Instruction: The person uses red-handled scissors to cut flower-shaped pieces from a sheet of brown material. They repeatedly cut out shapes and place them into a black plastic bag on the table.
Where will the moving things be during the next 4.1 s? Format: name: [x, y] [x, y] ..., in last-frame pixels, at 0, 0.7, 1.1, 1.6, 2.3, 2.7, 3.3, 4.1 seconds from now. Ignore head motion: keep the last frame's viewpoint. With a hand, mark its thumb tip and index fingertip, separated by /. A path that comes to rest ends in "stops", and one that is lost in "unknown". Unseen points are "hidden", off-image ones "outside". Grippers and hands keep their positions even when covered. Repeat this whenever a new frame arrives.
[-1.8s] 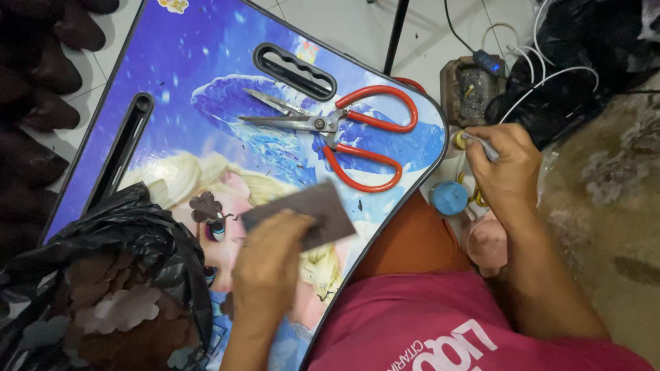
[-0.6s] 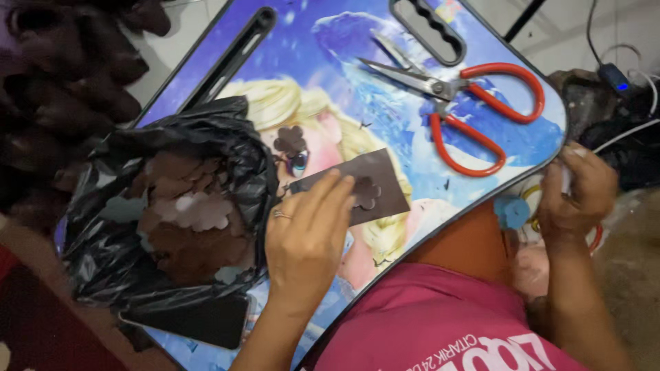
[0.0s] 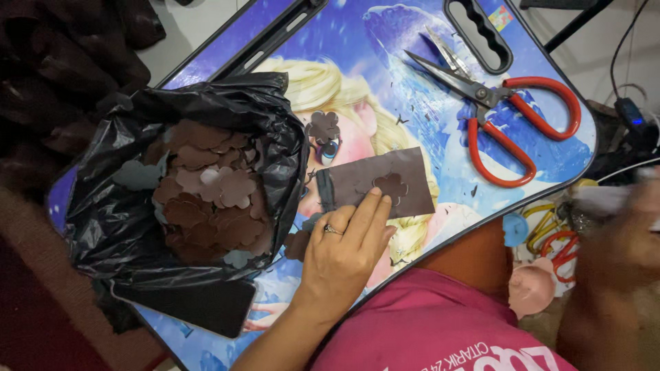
small white cloth: [654, 222] [381, 183] [376, 190] [337, 185] [380, 185] [379, 180] [359, 190] [386, 208]
left hand: [390, 230]/[384, 199] [377, 234]/[364, 199] [370, 233]/[362, 200] [361, 238]/[349, 204] [362, 238]/[347, 207] [360, 242]/[348, 205] [335, 206]/[345, 181] [355, 202]/[349, 183]
right hand: [608, 182]/[598, 183] [386, 189]/[388, 184] [380, 193]/[381, 186] [347, 188]/[342, 181] [362, 175]/[363, 171] [360, 174]/[363, 168] [359, 207]/[354, 192] [389, 220]/[382, 207]

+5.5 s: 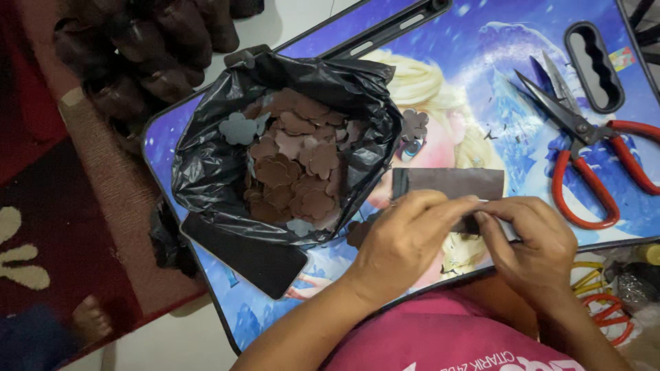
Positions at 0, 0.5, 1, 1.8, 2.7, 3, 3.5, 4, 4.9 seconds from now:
small white cloth: [483, 204] [478, 238] [495, 187] [542, 254] [547, 231] [469, 202] [465, 199] [497, 217] [507, 231]
brown flower cutout: [466, 222] [455, 221] [453, 170] [518, 252] hidden hidden hidden hidden hidden
brown flower cutout: [414, 126] [414, 126] [414, 126] [414, 126] [479, 220] [478, 218] [477, 215] stops
left hand: [451, 223]/[467, 201] [445, 225]/[454, 212] [426, 247]/[424, 241] [415, 186]/[423, 160] [478, 248]/[484, 223] [477, 254]/[472, 224] [465, 251]/[464, 226] [459, 246]/[467, 219] [468, 256]/[468, 218]
right hand: [484, 216]/[489, 207] [470, 242]/[470, 228] [470, 181]/[469, 172] [554, 242]/[541, 240] [540, 228]/[536, 213] [476, 213]/[474, 198] [471, 214]/[468, 197] [487, 211]/[490, 197] [495, 223]/[500, 213]

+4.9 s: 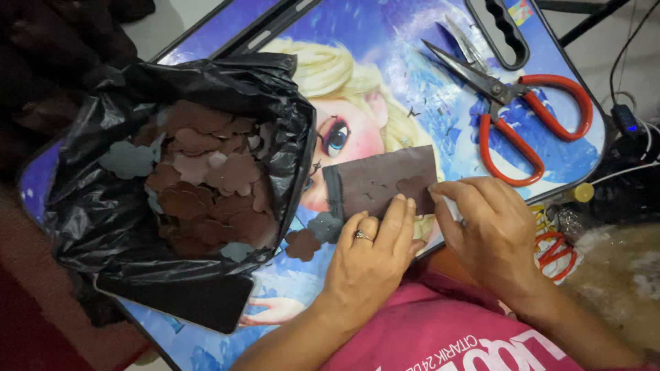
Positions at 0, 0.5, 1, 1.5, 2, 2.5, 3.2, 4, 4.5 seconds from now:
small white cloth: [450, 206] [426, 194] [429, 205] [419, 223] [423, 213] [438, 244] [446, 183] [460, 194] [452, 197]
left hand: [417, 241]/[409, 201] [410, 224]/[408, 184] [392, 210]/[409, 179] [394, 214]/[408, 181] [384, 214]/[407, 181] [403, 204]/[393, 163] [404, 210]/[401, 172] [257, 216]/[242, 191] [319, 267]/[296, 243]
right hand: [437, 200]/[439, 189] [433, 203]/[434, 189] [415, 213]/[409, 197] [412, 214]/[407, 199] [425, 225]/[416, 205] [433, 244]/[415, 233] [437, 181]/[437, 171] [449, 186]/[453, 177] [439, 189]/[443, 185]

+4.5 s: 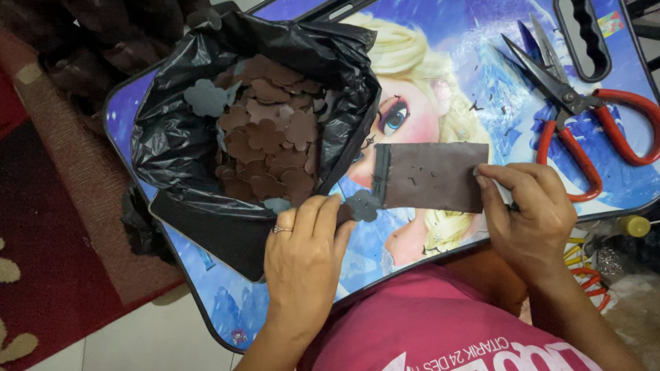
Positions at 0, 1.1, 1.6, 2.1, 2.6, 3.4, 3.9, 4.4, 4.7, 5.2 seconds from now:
brown rectangular sheet: [431, 176] [431, 176] [431, 176] [438, 172] [439, 174] [446, 170] stops
small white cloth: [495, 188] [473, 241] [476, 208] [491, 197] [503, 180] [503, 182] [448, 189] [477, 170] [503, 172] [503, 172]
brown flower cutout: [341, 213] [432, 228] [423, 214] [428, 217] [410, 258] stops
grey-backed brown flower cutout: [363, 205] [363, 205] [363, 205] [363, 205] [371, 206] [402, 188] [421, 178] [435, 178] [457, 197] [455, 205]
left hand: [351, 226]/[336, 197] [423, 232]/[423, 218] [408, 211]/[411, 186] [411, 217]/[409, 179] [362, 229]/[362, 205] [447, 181]/[447, 153] [429, 184]/[421, 156] [433, 184]/[441, 159] [447, 195]/[449, 184] [457, 203]/[451, 198]
right hand: [483, 178]/[489, 174] [457, 236]/[463, 218] [465, 205]/[467, 187] [477, 174]/[481, 165] [488, 161]/[493, 157] [501, 170]/[507, 164] [455, 186]/[449, 167] [482, 149]/[490, 134] [464, 205]/[472, 166] [481, 213]/[472, 190]

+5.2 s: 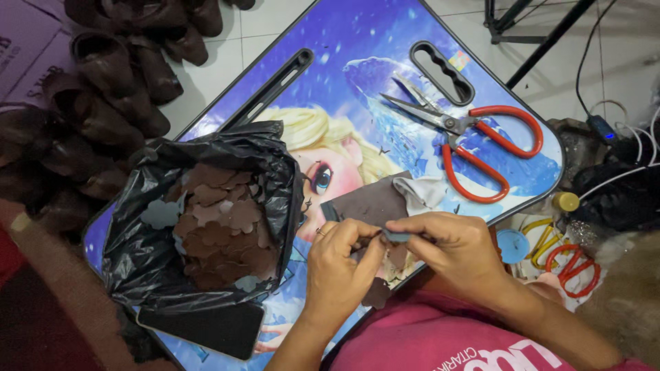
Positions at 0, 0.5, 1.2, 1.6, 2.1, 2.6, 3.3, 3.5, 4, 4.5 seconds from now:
red-handled scissors: [458, 126] [458, 126] [514, 147] [492, 269] [473, 263] [474, 262] [474, 265] [470, 262] stops
grey-backed brown flower cutout: [395, 235] [335, 210] [349, 210] [420, 221] [433, 222] [439, 226] [437, 228] [431, 228] [418, 229] [411, 233]
left hand: [380, 239]/[373, 236] [332, 214]/[339, 198] [348, 215]/[348, 190] [416, 226]/[416, 202] [431, 235]/[421, 195] [441, 242]/[429, 200] [437, 242]/[425, 201] [430, 241]/[415, 199] [416, 239]/[402, 197] [406, 240]/[392, 198]
right hand: [411, 238]/[396, 222] [439, 199]/[447, 191] [511, 191]/[515, 157] [502, 311]/[475, 255] [480, 308]/[474, 280] [474, 303]/[465, 260] [475, 303]/[469, 272] [471, 305]/[469, 273] [467, 307]/[468, 263] [472, 310]/[478, 273]

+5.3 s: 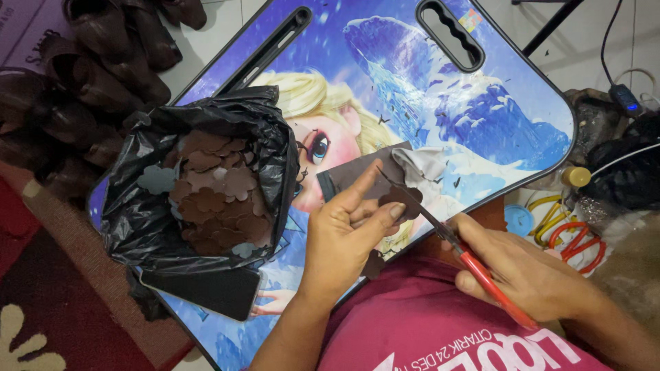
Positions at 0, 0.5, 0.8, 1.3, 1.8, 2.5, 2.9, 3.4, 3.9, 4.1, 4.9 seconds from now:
red-handled scissors: [454, 242] [452, 242] [453, 243] [452, 242] [449, 241] [444, 231] [442, 230] [445, 228] [450, 231] [451, 232] [462, 218]
left hand: [395, 212]/[381, 165] [396, 214]/[380, 166] [394, 215]/[380, 167] [397, 213]/[385, 170] [398, 215]/[386, 174] [422, 218]/[407, 183] [421, 218]/[407, 183] [416, 217]/[402, 182] [416, 221]/[405, 190] [420, 222]/[408, 188] [413, 224]/[406, 187]
right hand: [460, 282]/[452, 232] [455, 281]/[456, 240] [455, 283]/[453, 242] [460, 280]/[444, 232] [456, 279]/[442, 237] [441, 269]/[428, 236] [438, 264]/[432, 238] [442, 266]/[446, 242] [452, 269]/[443, 234] [455, 269]/[443, 225] [459, 251]/[446, 233]

